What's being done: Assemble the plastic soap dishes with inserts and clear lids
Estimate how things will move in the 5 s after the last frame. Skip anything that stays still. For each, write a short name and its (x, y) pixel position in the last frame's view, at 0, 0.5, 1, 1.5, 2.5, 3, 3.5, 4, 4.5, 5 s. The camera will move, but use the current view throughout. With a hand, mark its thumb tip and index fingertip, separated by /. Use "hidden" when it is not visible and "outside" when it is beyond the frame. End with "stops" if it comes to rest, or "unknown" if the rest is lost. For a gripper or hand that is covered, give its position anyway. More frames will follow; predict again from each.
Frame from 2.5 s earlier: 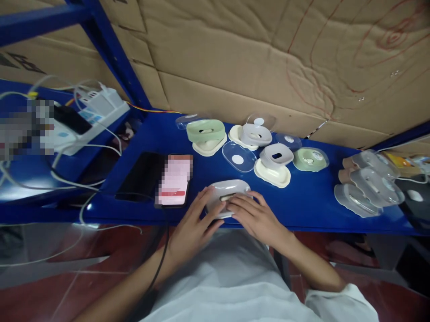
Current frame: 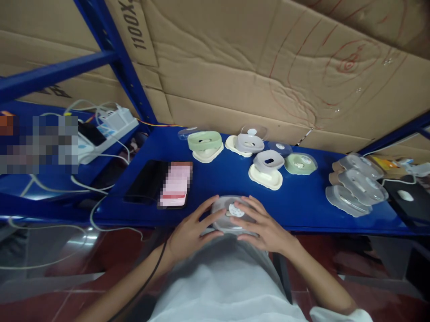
grey slotted soap dish insert: (232, 216) (276, 207) (305, 184) stops
clear soap dish lid: (234, 213) (278, 205) (306, 181) stops
cream soap dish base: (265, 178) (265, 178) (237, 195) (229, 198) (229, 198) (231, 197) (232, 199) hidden hidden hidden
grey slotted soap dish insert: (269, 161) (269, 161) (269, 161) (253, 169) (228, 195) (230, 196) (230, 195) (228, 197) (228, 197) (229, 191)
clear soap dish lid: (253, 131) (253, 131) (253, 131) (253, 131) (253, 131) (253, 131) (250, 136) (231, 196) (230, 195) (230, 190)
grey slotted soap dish insert: (250, 143) (250, 143) (250, 143) (250, 143) (247, 142) (264, 153) (260, 156) stops
left hand: (220, 230)/(224, 211) (248, 222)/(257, 199) (236, 208)/(237, 202) (221, 211)/(224, 206) (221, 212)/(220, 202) (223, 214)/(222, 206) (222, 214)/(222, 204) (222, 215)/(216, 183) (222, 215)/(224, 189) (220, 210)/(224, 190)
right hand: (238, 236)/(228, 219) (280, 225)/(277, 205) (309, 168)/(309, 159) (248, 177)/(243, 170) (248, 153)/(245, 146) (256, 161)/(253, 152) (254, 136)/(254, 130) (230, 217)/(227, 200) (236, 213)/(227, 196) (246, 193)/(244, 171)

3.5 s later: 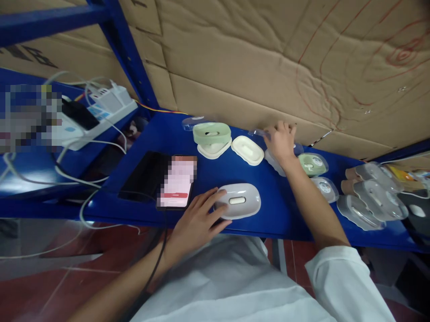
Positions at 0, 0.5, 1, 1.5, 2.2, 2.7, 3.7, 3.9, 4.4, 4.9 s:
grey slotted soap dish insert: (238, 200) (237, 205) (236, 203) (238, 197) (245, 199) (245, 205) (285, 168) stops
clear soap dish lid: (262, 133) (238, 201) (237, 200) (238, 194) (246, 196) (246, 202) (286, 166) stops
cream soap dish base: (247, 150) (247, 150) (247, 150) (247, 150) (247, 150) (247, 150) (243, 194) (238, 201) (240, 205) hidden
grey slotted soap dish insert: (273, 162) (273, 162) (273, 162) (273, 162) (248, 139) (244, 137) (245, 144) (236, 176) (237, 186) (238, 188)
left hand: (227, 219)/(228, 209) (227, 220)/(224, 187) (227, 221)/(231, 193) (225, 216)/(231, 194) (227, 224)/(238, 204) (231, 232)/(234, 206) (226, 204)/(234, 188) (226, 201)/(233, 182) (225, 201)/(234, 191) (224, 202)/(234, 192)
right hand: (267, 134)/(268, 127) (237, 226)/(235, 206) (242, 219)/(235, 201) (254, 198)/(255, 174) (256, 158)/(252, 145) (269, 164)/(263, 157) (249, 156)/(246, 150) (252, 188)/(243, 180) (263, 187)/(250, 179) (289, 152)/(289, 142)

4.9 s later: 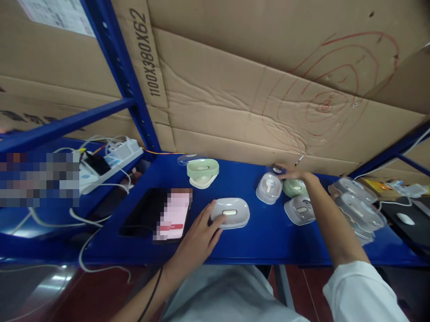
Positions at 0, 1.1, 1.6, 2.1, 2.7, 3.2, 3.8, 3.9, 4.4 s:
clear soap dish lid: (278, 169) (207, 184) (220, 183) (231, 211) (231, 215) (233, 216) (228, 213) (228, 214) (231, 202)
left hand: (218, 228)/(227, 217) (218, 229)/(222, 214) (219, 231)/(221, 214) (217, 226)/(219, 205) (222, 232)/(225, 211) (224, 234)/(227, 210) (222, 233)/(223, 210) (222, 234)/(223, 211) (222, 232)/(221, 206)
right hand: (274, 175)/(273, 167) (205, 199)/(201, 179) (224, 199)/(218, 176) (234, 235)/(225, 206) (235, 237)/(231, 205) (235, 234)/(230, 208) (234, 234)/(224, 213) (234, 233)/(223, 215) (240, 216)/(230, 199)

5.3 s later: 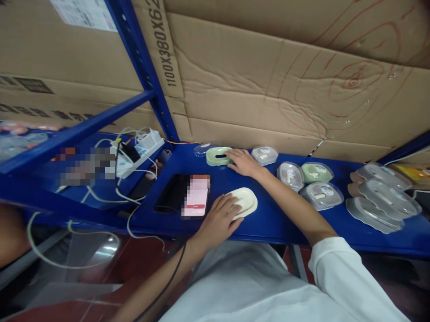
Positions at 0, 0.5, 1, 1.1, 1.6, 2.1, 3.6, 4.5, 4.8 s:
green slotted soap dish insert: (220, 157) (240, 200) (249, 209) (249, 209) (264, 218) (245, 203) (258, 188) (252, 189) (250, 181)
clear soap dish lid: (203, 149) (203, 149) (203, 149) (207, 152) (253, 182) (258, 180) (257, 184) (235, 161) (232, 156)
left hand: (241, 218)/(244, 210) (240, 215)/(242, 195) (245, 226)/(251, 209) (245, 227)/(250, 210) (243, 229)/(252, 215) (241, 217)/(241, 199) unknown
right hand: (230, 164)/(224, 156) (253, 210)/(241, 203) (218, 159)/(210, 148) (214, 162)/(209, 151) (261, 193)/(259, 179) (268, 187)/(260, 180) (255, 201)/(250, 184) (248, 203)/(243, 193) (253, 191)/(246, 183)

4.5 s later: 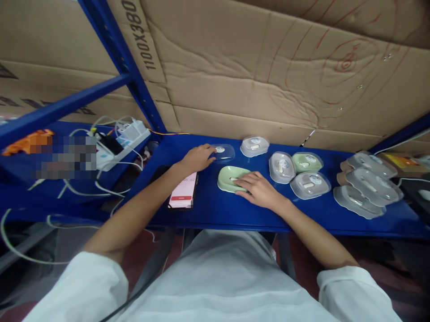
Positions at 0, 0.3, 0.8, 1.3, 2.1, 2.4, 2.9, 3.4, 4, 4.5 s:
grey slotted soap dish insert: (282, 167) (282, 167) (282, 167) (269, 167) (261, 162) (285, 144) (292, 148) stops
clear soap dish lid: (282, 165) (282, 165) (282, 165) (270, 165) (272, 159) (275, 161) stops
grey slotted soap dish insert: (255, 147) (255, 147) (255, 147) (255, 147) (255, 147) (255, 147) (253, 150) (249, 151) (243, 148) (247, 150)
green slotted soap dish insert: (234, 179) (231, 171) (221, 158) stops
clear soap dish lid: (221, 152) (215, 144) stops
left hand: (217, 158)/(218, 154) (228, 181)/(231, 173) (230, 192)/(233, 183) (233, 186)/(232, 183) (226, 197)/(234, 195) (226, 198)/(233, 195) (224, 199)/(232, 196) (226, 197)/(233, 196) (227, 187)/(232, 187) (215, 165)/(215, 166)
right hand: (235, 194)/(231, 184) (240, 182)/(234, 174) (246, 184)/(240, 182) (274, 164)/(273, 155) (262, 169)/(260, 163) (285, 151)/(281, 144) (256, 149)/(251, 141) (248, 157)/(247, 152) (248, 151)/(243, 146) (269, 166)/(274, 158)

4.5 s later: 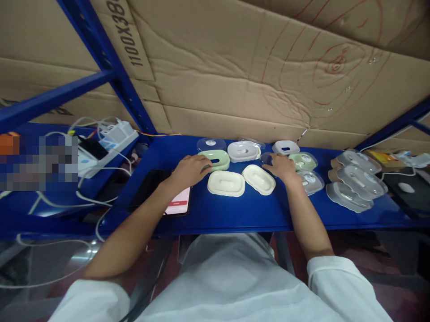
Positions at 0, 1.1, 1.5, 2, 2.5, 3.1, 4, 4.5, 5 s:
clear soap dish lid: (311, 181) (311, 181) (311, 181) (311, 181) (311, 181) (311, 181) (311, 181) (310, 182) (319, 174)
green slotted soap dish insert: (303, 163) (294, 162) (292, 162) (295, 160) (256, 139) (270, 146) stops
clear soap dish lid: (304, 160) (314, 160) (317, 160) (324, 158) stops

